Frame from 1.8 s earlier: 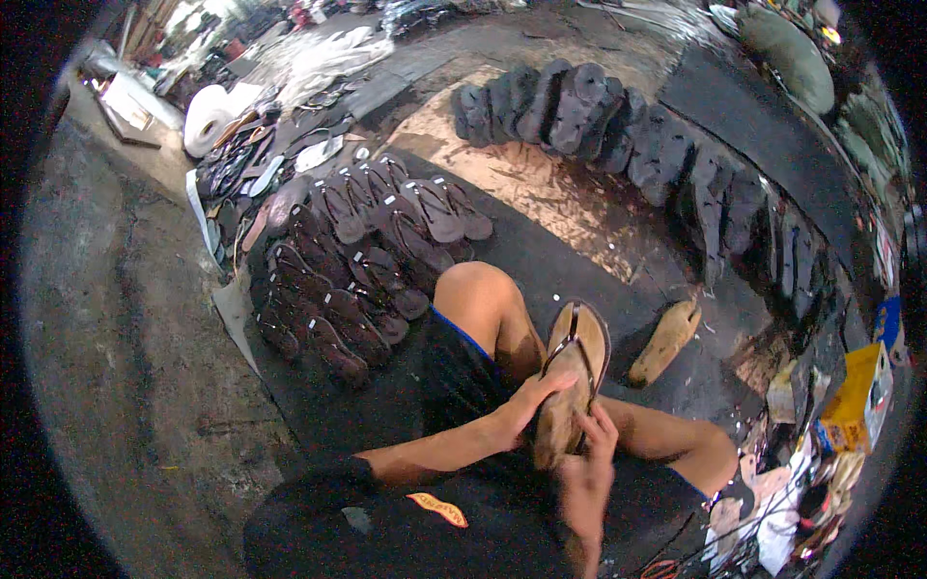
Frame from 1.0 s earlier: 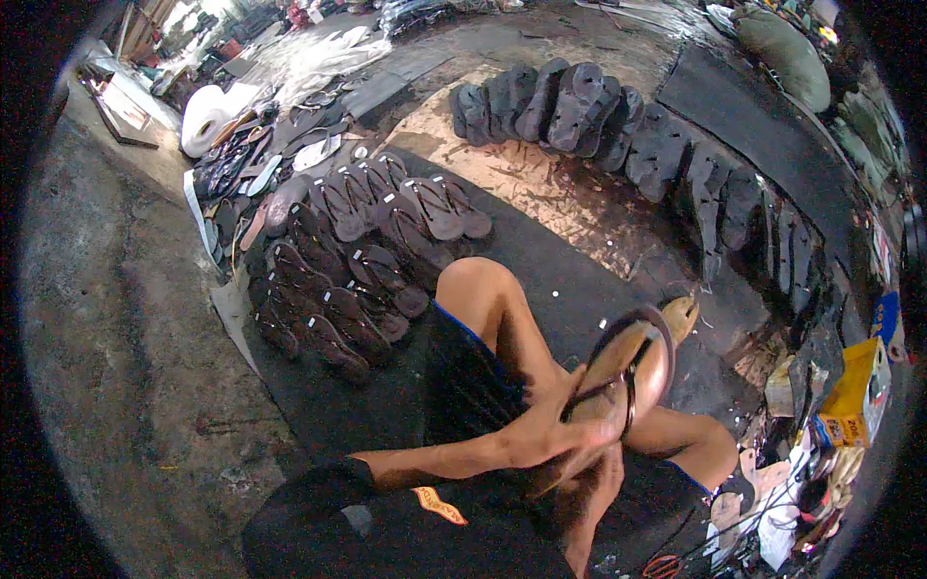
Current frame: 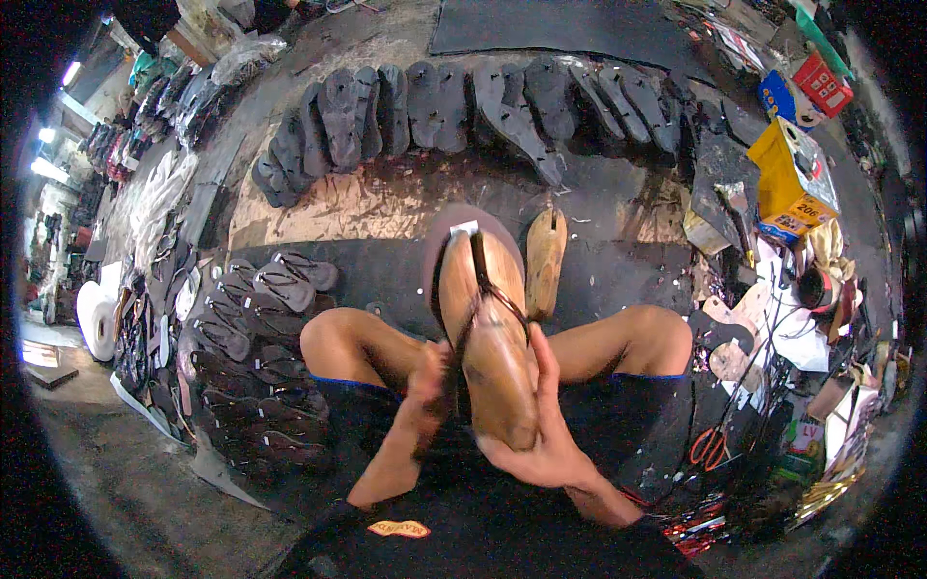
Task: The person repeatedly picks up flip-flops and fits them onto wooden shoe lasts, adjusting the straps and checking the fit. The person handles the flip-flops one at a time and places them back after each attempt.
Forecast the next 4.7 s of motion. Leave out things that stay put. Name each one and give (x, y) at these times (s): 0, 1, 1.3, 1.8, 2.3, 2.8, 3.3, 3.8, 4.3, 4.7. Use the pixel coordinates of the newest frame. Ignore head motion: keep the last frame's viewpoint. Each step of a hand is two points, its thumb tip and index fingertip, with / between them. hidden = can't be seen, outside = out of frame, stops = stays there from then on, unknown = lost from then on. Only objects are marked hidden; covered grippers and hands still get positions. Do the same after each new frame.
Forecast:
wooden shoe last: (490, 345) (575, 270) (597, 250) stops
wooden shoe last: (545, 262) (545, 262) (545, 262) (545, 262) (545, 262) (545, 262) (545, 262) (545, 262) (525, 314) (467, 342)
brown flip-flop: (466, 318) (490, 314) (254, 375) (272, 365) (272, 365) (272, 365) (272, 365) hidden hidden hidden
brown flip-flop: (521, 130) (541, 125) (546, 124) (558, 177) (464, 379) (469, 390) (473, 394) (432, 326) (406, 286) (440, 333)
left hand: (454, 326)/(492, 320) (493, 384)/(481, 365) (281, 384)/(273, 384) (318, 359)/(287, 335) (461, 393)/(466, 370) (487, 409)/(450, 364) (480, 410)/(453, 373) (431, 326)/(425, 304) (365, 252)/(363, 230) (413, 280)/(401, 236)
right hand: (476, 440)/(539, 326) (483, 292)/(461, 196) (572, 181)/(590, 163) (610, 267)/(611, 246) (512, 387)/(498, 337) (513, 391)/(501, 368) (512, 406)/(502, 368) (505, 311)/(503, 281) (546, 387)/(565, 312) (493, 413)/(506, 348)

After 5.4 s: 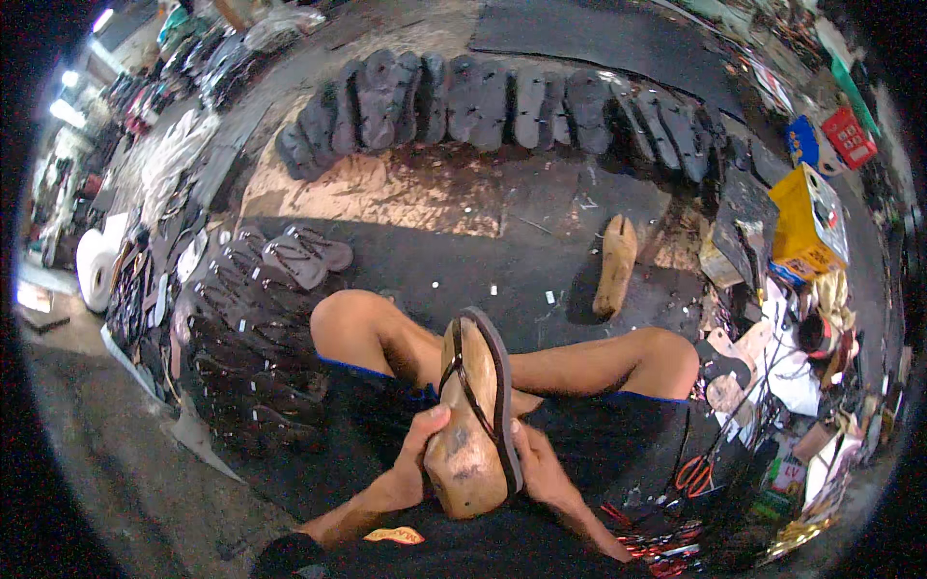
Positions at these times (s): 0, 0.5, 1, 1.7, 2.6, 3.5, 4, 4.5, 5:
wooden shoe last: (468, 423) (505, 428) (554, 362) (503, 312) (557, 246) stops
brown flip-flop: (487, 398) (530, 401) (529, 340) (504, 293) (366, 246) (266, 335) hidden hidden hidden
brown flip-flop: hidden hidden hidden hidden hidden (774, 215) (528, 373) (548, 388) (487, 330)
left hand: (438, 401)/(483, 407) (496, 463)/(501, 386) (491, 365)/(501, 359) (455, 338)/(478, 320) (326, 309)/(325, 287) (313, 368)/(299, 349) (494, 383)/(511, 373) (531, 404)/(530, 372) (478, 332)/(469, 283)
right hand: (512, 422)/(495, 426) (507, 431)/(482, 439) (537, 441)/(536, 371) (465, 390)/(549, 313) (579, 187)/(588, 156) (673, 252)/(684, 233) (562, 393)/(572, 316) (563, 411)/(564, 367) (573, 316)/(598, 274)

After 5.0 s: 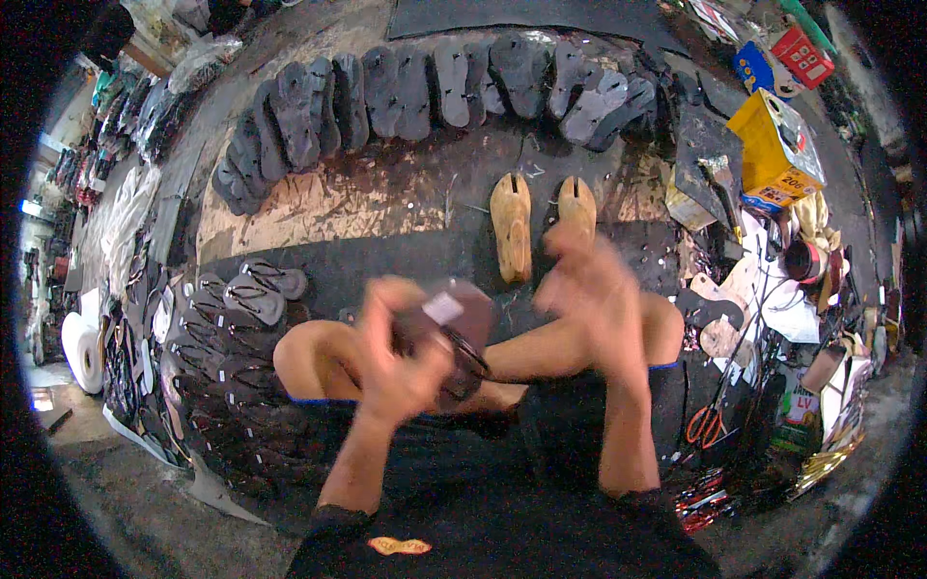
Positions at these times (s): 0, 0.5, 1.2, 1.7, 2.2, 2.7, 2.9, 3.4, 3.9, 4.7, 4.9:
wooden shoe last: (577, 214) (560, 286) (434, 356) (422, 382) (433, 446) (503, 341) (520, 353) (482, 350) (554, 278) (574, 236) (574, 236)
brown flip-flop: (446, 336) (340, 296) (392, 370) (428, 362) (457, 424) (485, 335) (487, 347) (449, 336) (381, 288) (192, 367) (227, 432)
left hand: (438, 340)/(417, 290) (278, 267)/(276, 244) (369, 291)/(364, 257) (395, 376)/(433, 358) (389, 493)/(479, 437) (481, 365)/(473, 329) (464, 379)/(464, 380) (454, 355)/(497, 346) (357, 299)/(414, 280) (214, 384)/(203, 383) (235, 438)/(237, 438)
right hand: (539, 300)/(559, 247) (603, 334)/(599, 301) (487, 412)/(494, 359) (482, 431)/(466, 399) (498, 460)/(491, 474) (460, 445)/(542, 337) (504, 448)/(506, 361) (484, 473)/(524, 332) (542, 322)/(607, 253) (579, 142)/(591, 108) (621, 136)/(625, 110)

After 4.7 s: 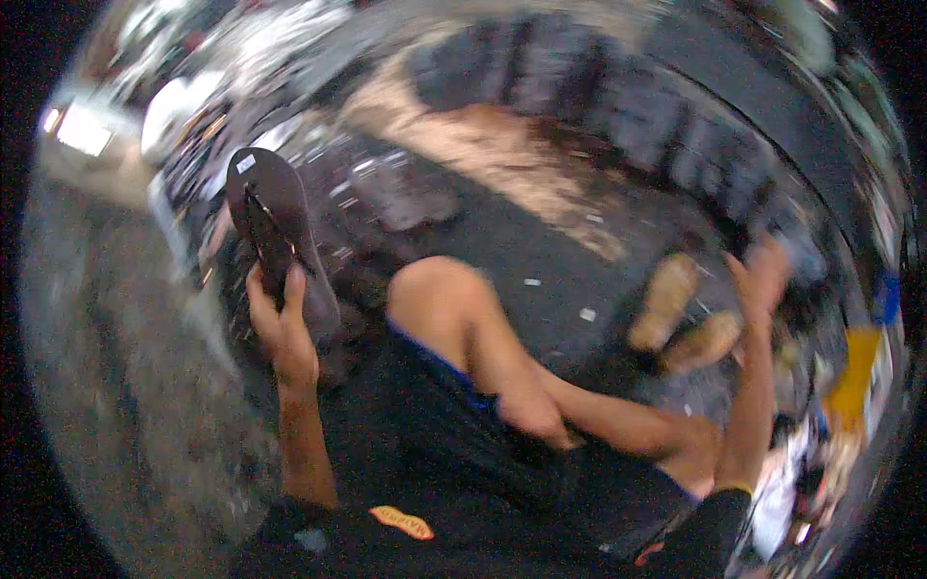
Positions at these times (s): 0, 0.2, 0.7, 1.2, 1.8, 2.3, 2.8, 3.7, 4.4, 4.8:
wooden shoe last: (702, 343) (702, 343) (702, 343) (702, 343) (702, 343) (702, 343) (702, 343) (554, 386) (499, 426) (514, 434)
brown flip-flop: (281, 239) (264, 306) (259, 322) hidden hidden hidden hidden hidden hidden hidden
brown flip-flop: (794, 261) (794, 261) (823, 348) (616, 460) (633, 483) (615, 479) (563, 335) (546, 385) (553, 430) (576, 435)
left hand: (293, 268)/(276, 256) (267, 314)/(266, 313) (317, 305)/(317, 294) (589, 450)/(621, 442) (591, 484)/(608, 478) (577, 471)/(605, 455) (578, 308)/(600, 257) (516, 290)/(545, 265) (507, 413)/(540, 403) (515, 480)/(546, 420)
right hand: (737, 257)/(763, 237) (762, 269)/(778, 250) (780, 336)/(795, 320) (610, 449)/(655, 406) (616, 483)/(635, 459) (602, 473)/(634, 439) (700, 341)/(735, 352) (552, 467)/(598, 428) (550, 452)/(520, 451) (559, 458)/(527, 469)

